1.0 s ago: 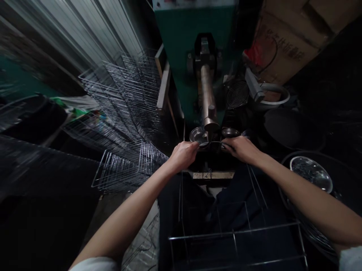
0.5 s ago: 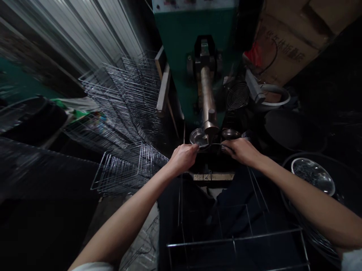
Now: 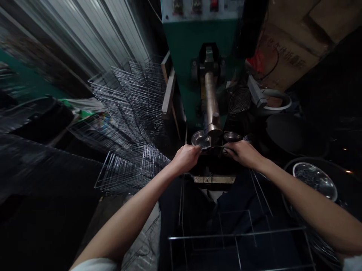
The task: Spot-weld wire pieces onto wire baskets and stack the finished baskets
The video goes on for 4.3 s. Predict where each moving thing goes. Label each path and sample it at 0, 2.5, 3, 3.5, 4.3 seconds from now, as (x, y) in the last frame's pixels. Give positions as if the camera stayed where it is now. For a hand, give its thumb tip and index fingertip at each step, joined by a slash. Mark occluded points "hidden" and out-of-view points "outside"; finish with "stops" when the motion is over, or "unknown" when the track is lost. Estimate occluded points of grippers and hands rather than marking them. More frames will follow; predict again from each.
wire basket frame: (227, 207) hidden hidden (191, 174) (190, 167)
right hand: (227, 150)/(223, 150) (301, 173)/(300, 168) (310, 180)/(310, 181) (294, 167)/(298, 167) (224, 156)/(217, 156)

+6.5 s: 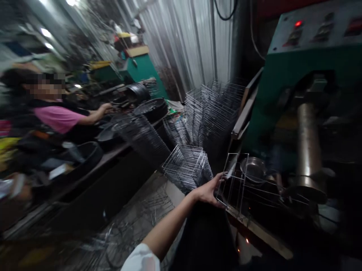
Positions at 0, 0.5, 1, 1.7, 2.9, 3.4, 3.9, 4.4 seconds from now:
wire basket frame: (246, 188) (244, 191) (232, 186) (240, 187) (247, 169) (248, 168) (243, 163) (250, 158)
left hand: (225, 216)/(229, 174) (218, 221)/(223, 179) (213, 217)/(212, 176) (234, 235)/(227, 173) (238, 215)/(229, 157) (241, 210)/(229, 155) (232, 202)/(227, 154) (233, 182)/(230, 146)

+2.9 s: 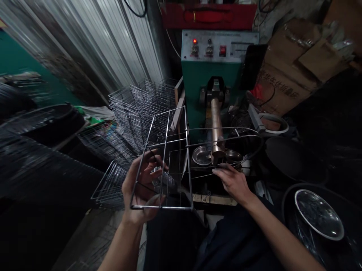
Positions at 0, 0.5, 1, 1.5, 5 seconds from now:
wire basket frame: (181, 158) (182, 157) (177, 155) (183, 148) (214, 224)
left hand: (163, 198)/(153, 154) (165, 192)/(154, 152) (161, 190)/(153, 151) (163, 173)/(156, 143) (214, 264)/(200, 210)
right hand: (223, 176)/(212, 171) (223, 174)/(211, 170) (228, 172)/(220, 170) (227, 168)/(220, 165) unknown

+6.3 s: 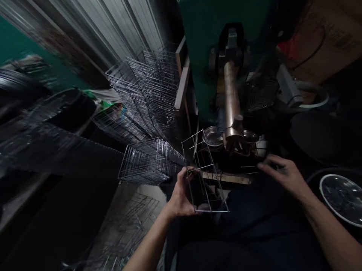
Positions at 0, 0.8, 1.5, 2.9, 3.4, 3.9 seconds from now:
wire basket frame: (205, 173) (209, 167) (213, 160) (217, 155) stops
short straight wire rod: (250, 166) (233, 163) (232, 156) hidden hidden hidden
left hand: (207, 211)/(190, 169) (211, 198)/(197, 162) (213, 188)/(200, 155) (216, 179)/(206, 149) (216, 178)/(205, 148) (215, 176)/(206, 147)
right hand: (258, 165)/(265, 171) (243, 158)/(248, 162) (241, 151)/(247, 155) (239, 145)/(247, 149) (240, 144)/(243, 147) (241, 143)/(248, 147)

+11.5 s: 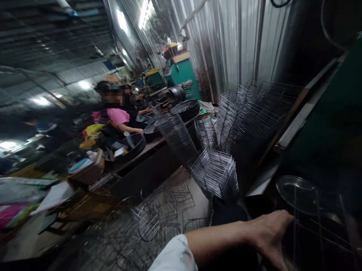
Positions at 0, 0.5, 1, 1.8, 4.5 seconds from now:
wire basket frame: (320, 230) (313, 252) (329, 262) (335, 262) (297, 259)
left hand: outside/(303, 230) outside/(291, 231) outside/(300, 237) outside/(302, 236) outside/(279, 233)

